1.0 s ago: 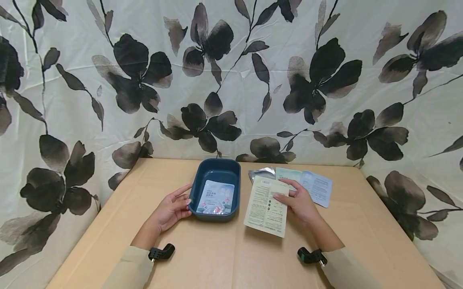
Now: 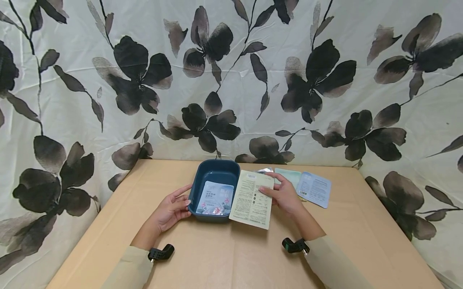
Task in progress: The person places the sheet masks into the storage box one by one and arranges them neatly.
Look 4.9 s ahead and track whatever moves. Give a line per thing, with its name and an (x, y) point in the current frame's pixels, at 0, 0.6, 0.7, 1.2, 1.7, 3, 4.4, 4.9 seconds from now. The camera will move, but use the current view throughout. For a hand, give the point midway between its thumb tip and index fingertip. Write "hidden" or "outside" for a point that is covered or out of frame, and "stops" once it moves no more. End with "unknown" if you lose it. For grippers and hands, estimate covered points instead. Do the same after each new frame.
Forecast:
cream sheet mask packet: (252, 199) (248, 194) (246, 193) (240, 191) (232, 190) (221, 185) (217, 191) (218, 191)
right hand: (261, 181) (255, 176) (254, 176) (246, 174) (239, 172) (225, 167) (226, 176) (228, 176)

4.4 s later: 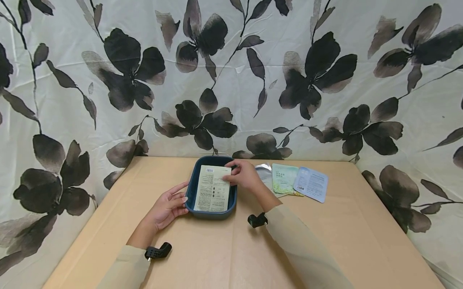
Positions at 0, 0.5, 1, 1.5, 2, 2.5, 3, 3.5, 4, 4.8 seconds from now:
right hand: (222, 174) (224, 174) (224, 175) (233, 175) (254, 177) (268, 178) (281, 180) (295, 181) (310, 179) (320, 174)

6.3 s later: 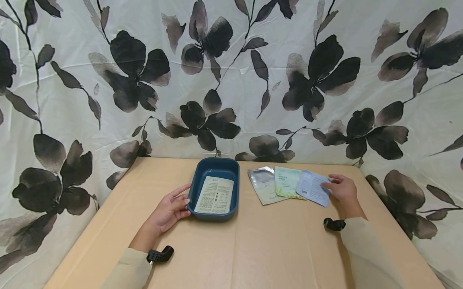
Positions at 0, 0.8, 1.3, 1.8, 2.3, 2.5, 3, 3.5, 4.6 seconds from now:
light blue sheet mask packet: (313, 188) (314, 187) (314, 187) (314, 187) (312, 189) (311, 190) (308, 191) stops
right hand: (327, 181) (326, 182) (325, 182) (323, 183) (323, 184) (322, 185) (319, 187) (319, 185) (318, 182)

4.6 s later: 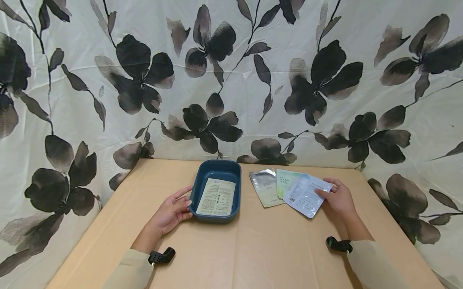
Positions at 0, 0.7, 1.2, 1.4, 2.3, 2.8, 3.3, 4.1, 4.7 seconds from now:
light blue sheet mask packet: (307, 196) (305, 197) (298, 198) (294, 199) (271, 197) (258, 196) (245, 194) (231, 191) (223, 193)
right hand: (320, 185) (318, 187) (312, 187) (307, 187) (284, 184) (270, 181) (256, 179) (241, 177) (231, 176)

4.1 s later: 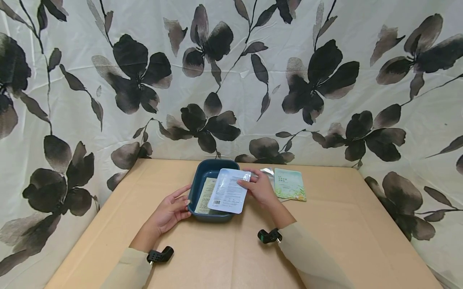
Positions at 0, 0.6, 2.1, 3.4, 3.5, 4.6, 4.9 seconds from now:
light blue sheet mask packet: (229, 190) (222, 192) (218, 193) (215, 197) stops
right hand: (239, 176) (229, 175) (226, 177) (230, 180) (231, 180) (257, 180) (267, 178)

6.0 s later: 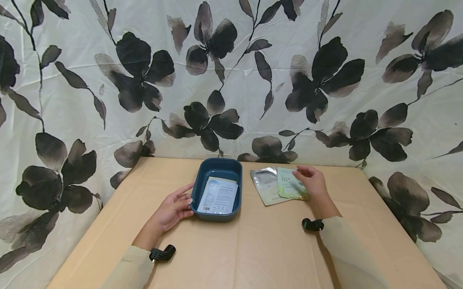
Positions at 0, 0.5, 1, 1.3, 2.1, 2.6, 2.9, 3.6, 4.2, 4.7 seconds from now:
right hand: (295, 170) (297, 171) (299, 174) (299, 174) (300, 174) (298, 175) (298, 175) (302, 176) (300, 178) (298, 181)

